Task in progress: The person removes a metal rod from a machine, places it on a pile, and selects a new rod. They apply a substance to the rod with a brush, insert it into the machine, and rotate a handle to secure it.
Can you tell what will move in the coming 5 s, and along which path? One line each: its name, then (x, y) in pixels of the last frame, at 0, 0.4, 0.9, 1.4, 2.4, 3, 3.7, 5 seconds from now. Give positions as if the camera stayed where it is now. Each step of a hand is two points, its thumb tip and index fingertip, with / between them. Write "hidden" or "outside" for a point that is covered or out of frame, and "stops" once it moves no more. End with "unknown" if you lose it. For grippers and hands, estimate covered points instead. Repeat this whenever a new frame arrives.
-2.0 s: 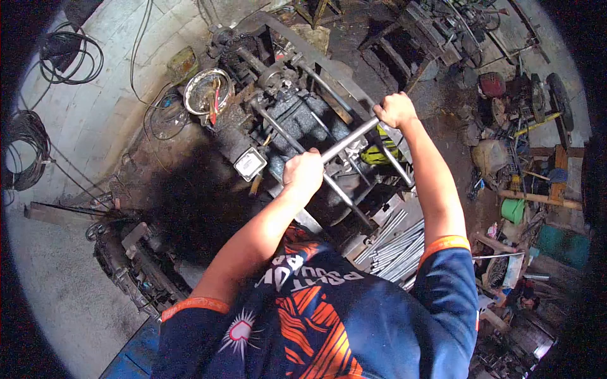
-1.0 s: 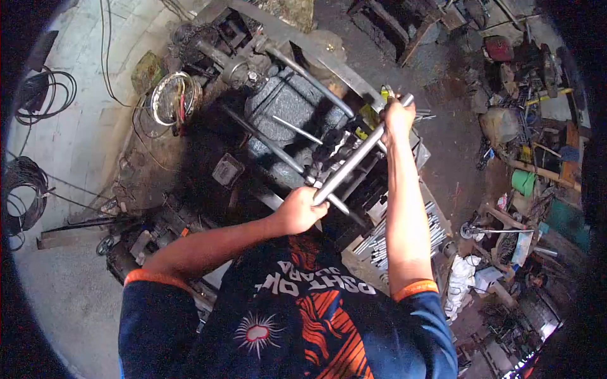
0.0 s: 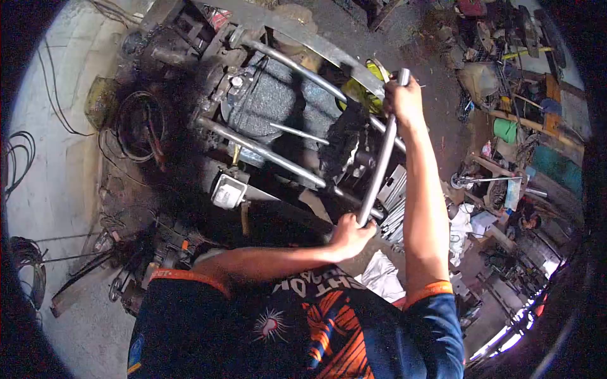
long steel handle bar: (386, 152) (384, 149) (387, 145) (357, 169) (357, 144) (357, 153) (377, 245) outside
threaded metal rod: (300, 134) (300, 134) (300, 134) (300, 134) (284, 121) (277, 128) (177, 154) hidden
left hand: (371, 222)/(360, 229) (379, 224)/(373, 225) (392, 228)/(385, 224) (277, 283)/(281, 278) (308, 136)/(307, 131) (266, 127)/(265, 124) (170, 168)/(167, 157) unknown
right hand: (386, 83)/(390, 81) (376, 82)/(381, 80) (365, 84)/(370, 81) (267, 195)/(305, 186) (395, 193)/(399, 178) (391, 145)/(393, 141) (347, 272)/(335, 254) outside

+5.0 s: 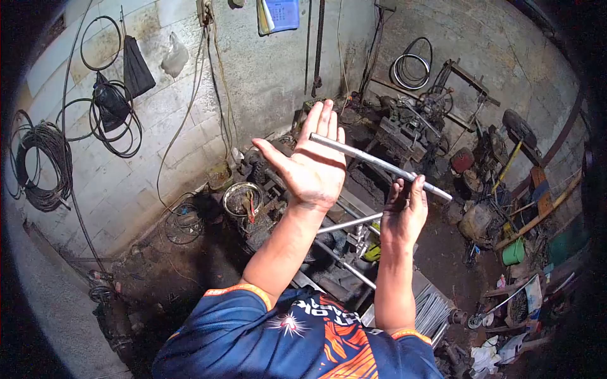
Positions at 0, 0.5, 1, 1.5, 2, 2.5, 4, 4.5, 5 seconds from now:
threaded metal rod: (379, 166) (360, 168) (371, 164) (399, 182) (426, 213) (414, 289) (400, 307) stops
left hand: (250, 143)/(324, 103) (233, 147)/(304, 104) (367, 166)/(367, 155) (380, 176)/(383, 166) (421, 210)/(420, 201) (410, 301)/(402, 299) (395, 310)/(392, 303) (397, 308)/(399, 300) (396, 309)/(400, 304)
right hand: (424, 179)/(413, 178) (406, 179)/(396, 177) (398, 169)/(391, 167) (495, 216)/(467, 164) (491, 243)/(479, 219) (406, 308)/(413, 302) (397, 311)/(400, 311) stops

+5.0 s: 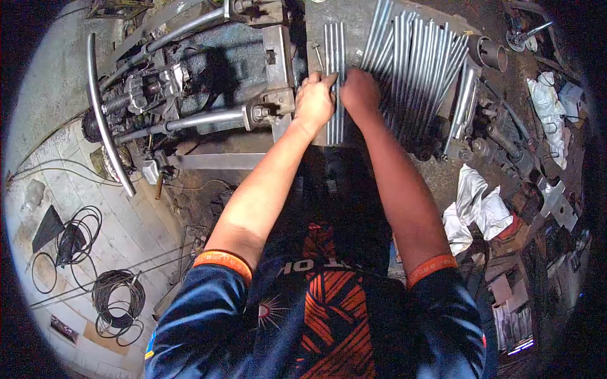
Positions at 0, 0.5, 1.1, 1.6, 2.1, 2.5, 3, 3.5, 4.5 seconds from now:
left hand: (329, 92)/(335, 76) (323, 94)/(336, 75) (323, 94)/(335, 78) (328, 96)/(336, 80) (327, 111)/(337, 84) (333, 104)/(325, 81) (327, 92)/(320, 92) (333, 106)/(324, 87) (262, 175)/(254, 151)
right hand: (345, 82)/(349, 81) (344, 75)/(349, 74) (342, 77)/(348, 76) (343, 78)/(347, 78) (342, 85)/(346, 85) (399, 121)/(402, 111) (414, 110)/(423, 111) (434, 92)/(444, 93) (391, 70)/(398, 65)

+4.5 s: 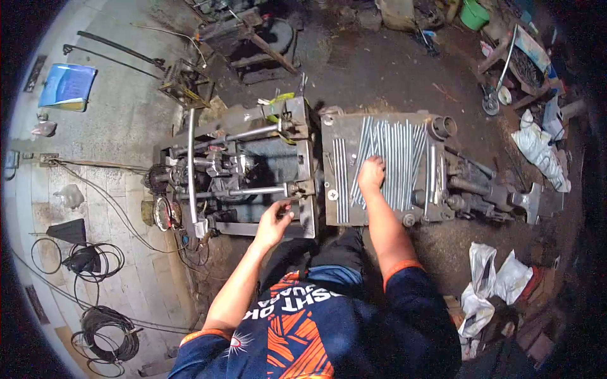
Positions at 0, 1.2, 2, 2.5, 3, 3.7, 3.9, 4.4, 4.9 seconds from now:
plain metal rod: (372, 161) (98, 250) (93, 229) (102, 215) (113, 220) (242, 170) (246, 166) (237, 161) (227, 169)
left hand: (292, 215)/(289, 203) (81, 239)/(74, 226) (92, 231)/(84, 217) (113, 218)/(105, 205) (106, 233)/(98, 222) (203, 170)/(207, 168) (218, 168)/(222, 168) (227, 172)/(228, 172) (212, 172)/(215, 170)
right hand: (371, 162)/(376, 158) (114, 244)/(102, 237) (71, 218)/(64, 195) (60, 231)/(50, 195) (90, 183)/(85, 189) (290, 164)/(284, 170) (291, 152)/(286, 161) (261, 144)/(263, 155) (192, 181)/(175, 161)

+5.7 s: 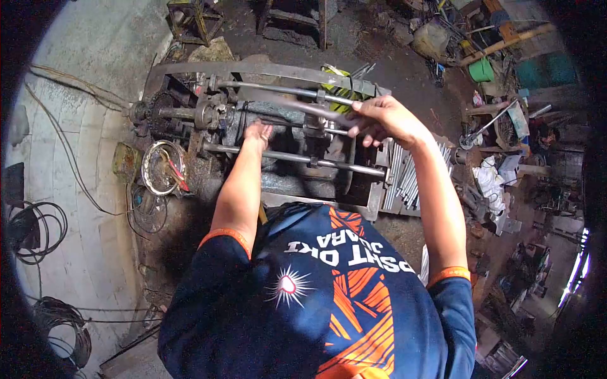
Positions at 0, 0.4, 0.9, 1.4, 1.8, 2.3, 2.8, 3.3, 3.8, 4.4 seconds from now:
long steel handle bar: (308, 107) (302, 117) (324, 117) (320, 119) (305, 123) (299, 119) (298, 117) (338, 112) stops
plain metal rod: (303, 126) (309, 127) (296, 126) (278, 123) stops
red-handled thin brush: (174, 169) (174, 169) (174, 169) (174, 169) (174, 169) (174, 169) (174, 169) (174, 169) (171, 168) (208, 131)
left hand: (256, 119)/(260, 118) (257, 116)/(258, 116) (256, 115)/(255, 115) (349, 150)/(341, 143) (312, 173)/(303, 169) (283, 156)/(278, 158) (261, 145)/(259, 145) (274, 156)/(266, 157) (157, 170)/(156, 168) (167, 154)/(159, 154)
right hand: (354, 105)/(352, 124) (349, 107)/(349, 118) (351, 103)/(352, 98) (304, 93)/(294, 88) (298, 82)/(303, 67) (312, 76)/(322, 71) (332, 80)/(344, 80) (258, 126)/(266, 118) (167, 173)/(178, 164) (211, 146)/(217, 137)

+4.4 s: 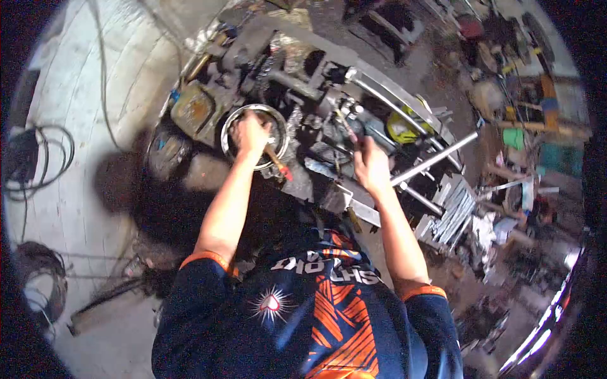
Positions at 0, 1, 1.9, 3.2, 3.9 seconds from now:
red-handled thin brush: (348, 130) (408, 173) (421, 163) stops
wooden brush with red tip: (275, 159) (347, 130) (381, 128) (376, 137) (377, 136)
left hand: (266, 124)/(254, 119) (361, 145)/(355, 132) (383, 138)/(383, 130) (380, 142)/(379, 136) (383, 140)/(379, 137)
right hand: (356, 151)/(362, 144) (418, 200)/(423, 198) (424, 189)/(428, 190) stops

